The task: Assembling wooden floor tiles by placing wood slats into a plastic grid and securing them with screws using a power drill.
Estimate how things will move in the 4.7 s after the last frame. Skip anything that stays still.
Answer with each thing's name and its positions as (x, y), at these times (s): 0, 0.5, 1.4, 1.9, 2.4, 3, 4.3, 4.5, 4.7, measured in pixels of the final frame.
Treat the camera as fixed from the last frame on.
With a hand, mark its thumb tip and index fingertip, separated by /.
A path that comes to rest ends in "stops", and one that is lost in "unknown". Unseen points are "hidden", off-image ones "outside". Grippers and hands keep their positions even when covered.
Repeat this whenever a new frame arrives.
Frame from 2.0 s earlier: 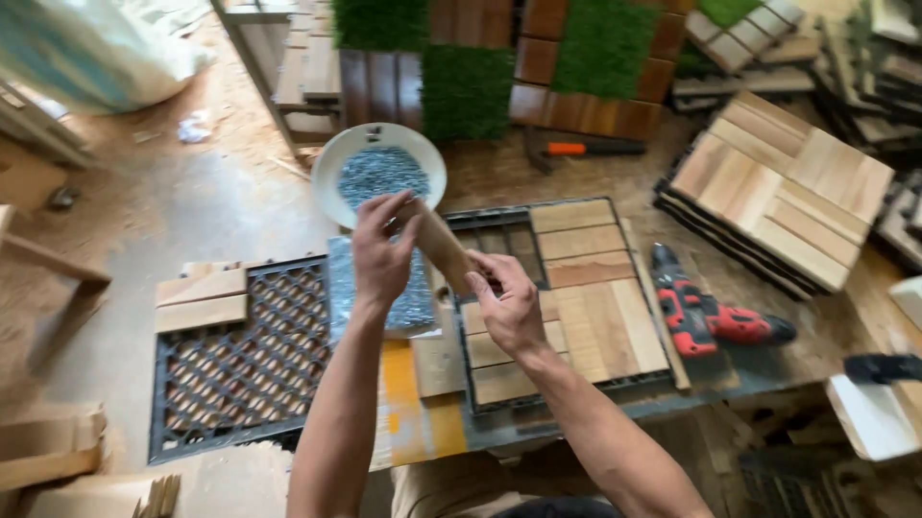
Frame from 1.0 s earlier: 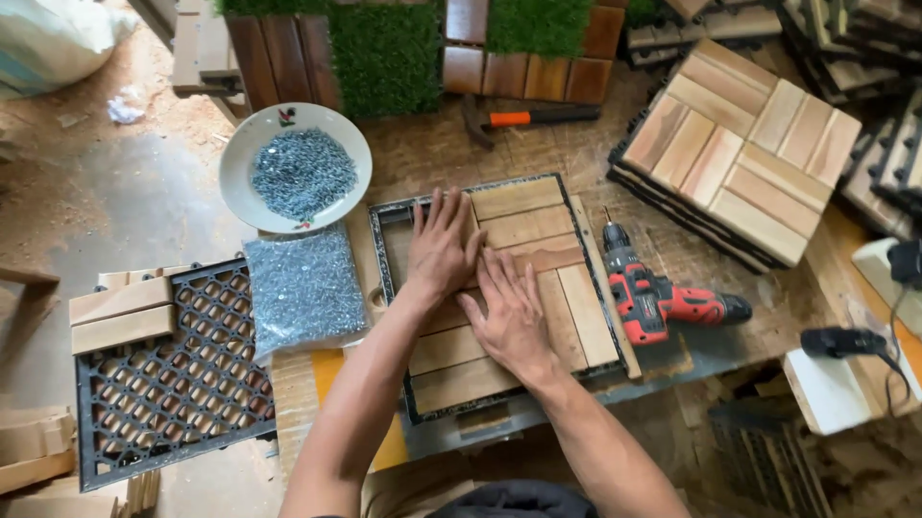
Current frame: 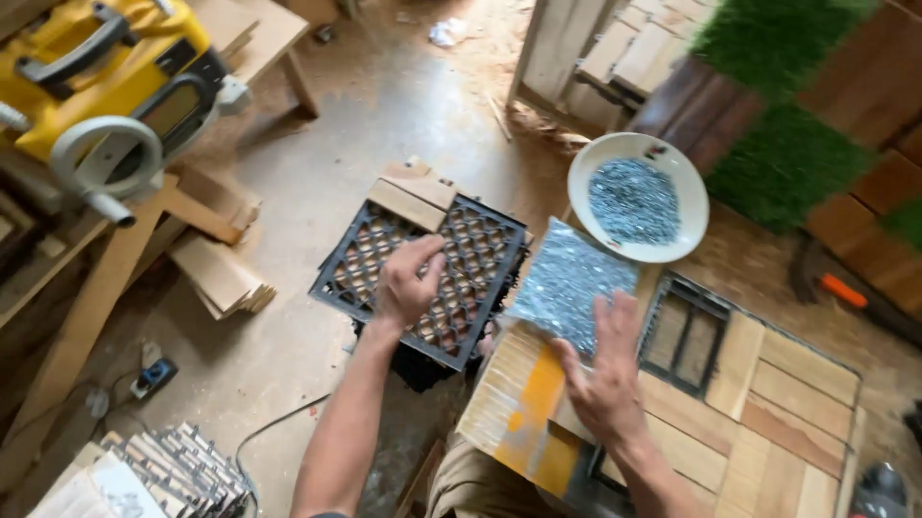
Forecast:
light wooden slat with dark grain: (406, 206) (409, 212) (405, 231) (505, 241) (711, 342) (706, 335) stops
left hand: (441, 259)/(445, 240) (384, 207)/(366, 194) (434, 228)/(381, 211) (508, 250)/(485, 197) (715, 314)/(722, 280) (732, 324)/(727, 295) (417, 209)/(405, 186) (419, 200)/(398, 167) (415, 200)/(405, 169)
right hand: (561, 343)/(603, 290) (397, 261)/(443, 213) (434, 301)/(437, 269) (513, 283)/(524, 245) (683, 378)/(725, 360) (678, 375)/(728, 357) (459, 242)/(459, 214) (442, 222)/(442, 195) (449, 226)/(454, 200)

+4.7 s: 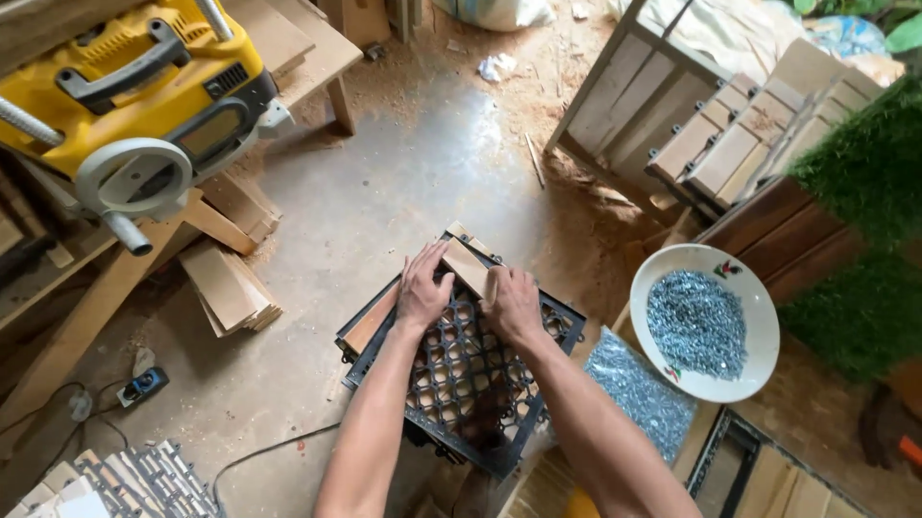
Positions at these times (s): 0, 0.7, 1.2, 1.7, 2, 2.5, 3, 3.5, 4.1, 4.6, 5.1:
pale pinkish wooden slat: (468, 268) outside (728, 472) (746, 496) stops
left hand: (452, 276)/(447, 243) (717, 465)/(709, 435) (725, 458)/(760, 441) outside/(741, 500) outside outside outside outside outside/(821, 517) outside/(833, 488) outside
right hand: (483, 305)/(493, 279) outside outside/(735, 510) outside outside outside outside outside outside outside outside

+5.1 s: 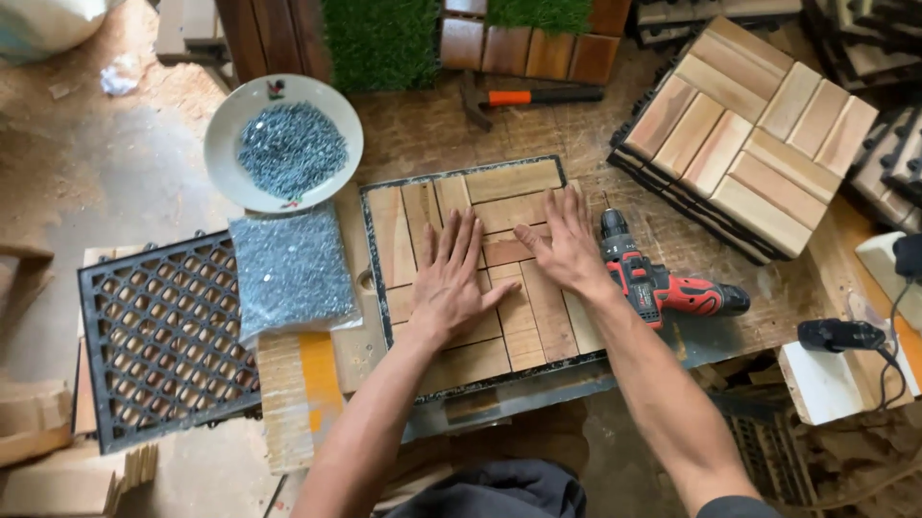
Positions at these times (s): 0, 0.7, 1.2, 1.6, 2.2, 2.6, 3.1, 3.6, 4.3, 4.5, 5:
light wooden slat with dark grain: (422, 217) (422, 217) (422, 217) (422, 217) (413, 204) (412, 192) stops
pale pinkish wooden slat: (390, 236) (390, 236) (390, 236) (390, 236) (380, 210) (380, 198) stops
square black frame holding wooden slats: (486, 269) (486, 269) (486, 269) (476, 273) (472, 244) (467, 235) (473, 245) stops
black plastic grid: (173, 340) (173, 340) (173, 340) (173, 340) (173, 340) (173, 340) (196, 329) (40, 337) (371, 258) (454, 265) (497, 267)
left hand: (520, 286)/(481, 222) (478, 400)/(450, 338) (458, 395)/(443, 345) (421, 415)/(400, 371) (423, 369)/(399, 329) (403, 353)/(377, 319) (147, 404)/(104, 452) outside (461, 435)/(474, 422) (441, 431)/(402, 401) (361, 342)/(346, 306)
right hand: (512, 231)/(546, 192) (505, 379)/(506, 315) (503, 382)/(495, 321) (468, 402)/(453, 317) (463, 368)/(440, 298) (459, 356)/(442, 284) (463, 366)/(442, 287) (459, 364)/(443, 286) (469, 321)/(456, 273) (543, 342)/(529, 295) (593, 340)/(576, 293)

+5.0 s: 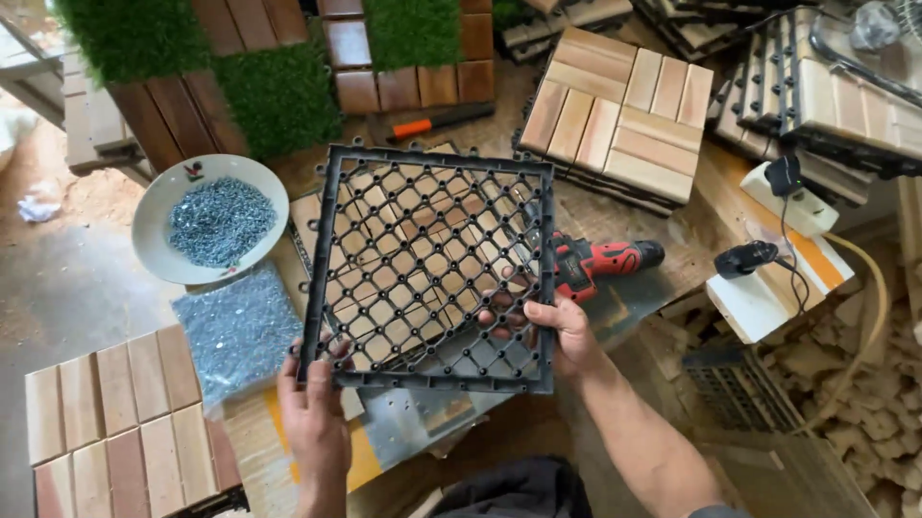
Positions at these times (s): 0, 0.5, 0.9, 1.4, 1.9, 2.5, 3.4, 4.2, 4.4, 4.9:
black plastic grid: (429, 268) (441, 265) (457, 357) (405, 281) (391, 247) (414, 257) stops
left hand: (318, 365)/(301, 340) (330, 362)/(330, 347) (254, 342)/(233, 313) (298, 309)/(302, 303) (306, 281)/(311, 285) (353, 284)/(318, 277) (329, 282)/(324, 278) (365, 289)/(336, 265) (477, 360)/(438, 295) (454, 343)/(430, 298)
right hand: (527, 307)/(505, 273) (540, 304)/(518, 271) (524, 307)/(498, 289) (567, 166)/(500, 166) (527, 261)/(513, 231) (509, 277)/(505, 245) (499, 270)/(488, 243) (462, 214)/(462, 183) (406, 172)/(406, 150) (351, 184)/(349, 172)

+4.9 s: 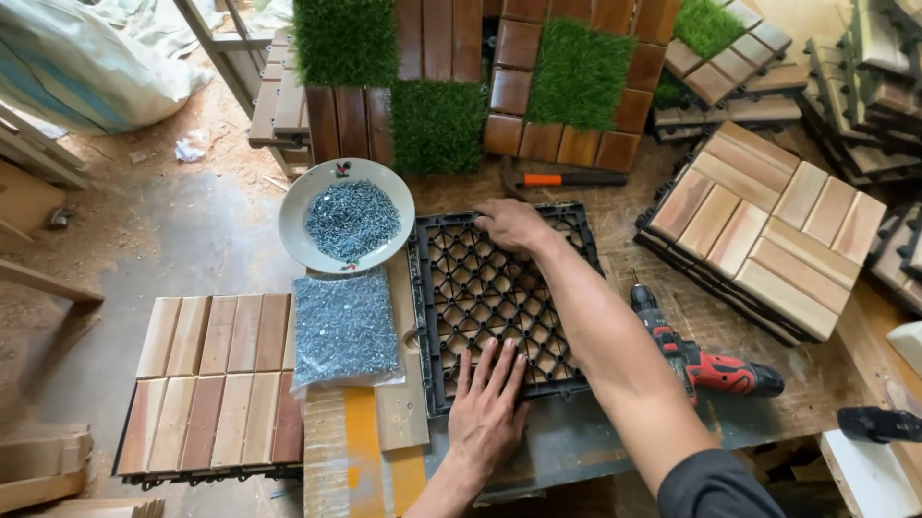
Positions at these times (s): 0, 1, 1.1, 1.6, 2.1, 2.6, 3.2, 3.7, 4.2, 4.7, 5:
black plastic grid: (516, 302) (525, 347) stops
left hand: (532, 405)/(524, 354) (440, 407)/(421, 378) (442, 407)/(417, 375) (449, 396)/(426, 358) (527, 335)/(472, 290) (524, 336)/(473, 286) (550, 290)/(498, 248) (548, 288)/(498, 248) (547, 299)/(499, 253) (510, 414)/(467, 349) (505, 407)/(464, 344)
right hand: (476, 219)/(475, 205) (635, 398)/(631, 372) (636, 394)/(628, 368) (650, 389)/(625, 357) (640, 389)/(623, 361) (569, 369)/(589, 317) (565, 331)/(590, 287) (563, 260)/(579, 229) (559, 376)/(586, 321) (562, 373)/(587, 321) (542, 357)/(565, 303)

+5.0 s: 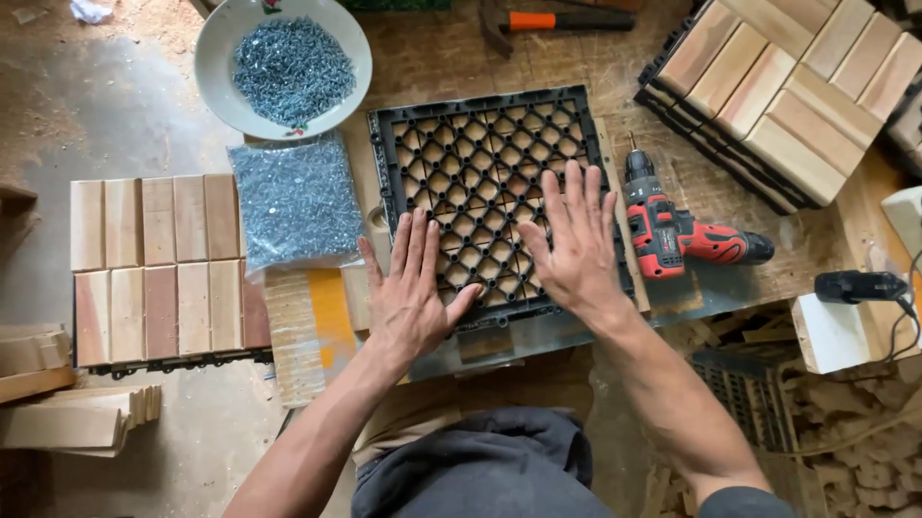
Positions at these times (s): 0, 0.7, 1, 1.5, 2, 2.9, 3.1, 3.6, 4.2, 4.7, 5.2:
red and black cordless drill: (677, 232) (677, 232) (677, 232) (677, 232) (677, 232) (720, 253) (634, 274) (565, 258) (437, 193) (523, 212) (521, 206)
handful of small silver screws: hidden hidden hidden (282, 97) (270, 78) (268, 91) (267, 81) (271, 92) (257, 121) (269, 84) (279, 72)
left hand: (481, 285)/(435, 219) (480, 272)/(437, 224) (360, 139)/(349, 126) (317, 117)/(297, 104) (281, 76)/(280, 65) (288, 78)/(280, 74) (288, 66)/(283, 73) (267, 59)/(277, 71) (239, 76)/(258, 84) (296, 113)/(284, 67) (294, 66)/(289, 56)
right hand: (522, 229)/(551, 168) (477, 248)/(505, 196) (476, 246)/(505, 194) (479, 254)/(505, 202) (683, 261)/(678, 196) (683, 277)/(690, 226) (612, 300)/(604, 262) (557, 278)/(535, 253) (421, 205)/(412, 185) (509, 219)/(494, 206) (509, 214)/(493, 206)

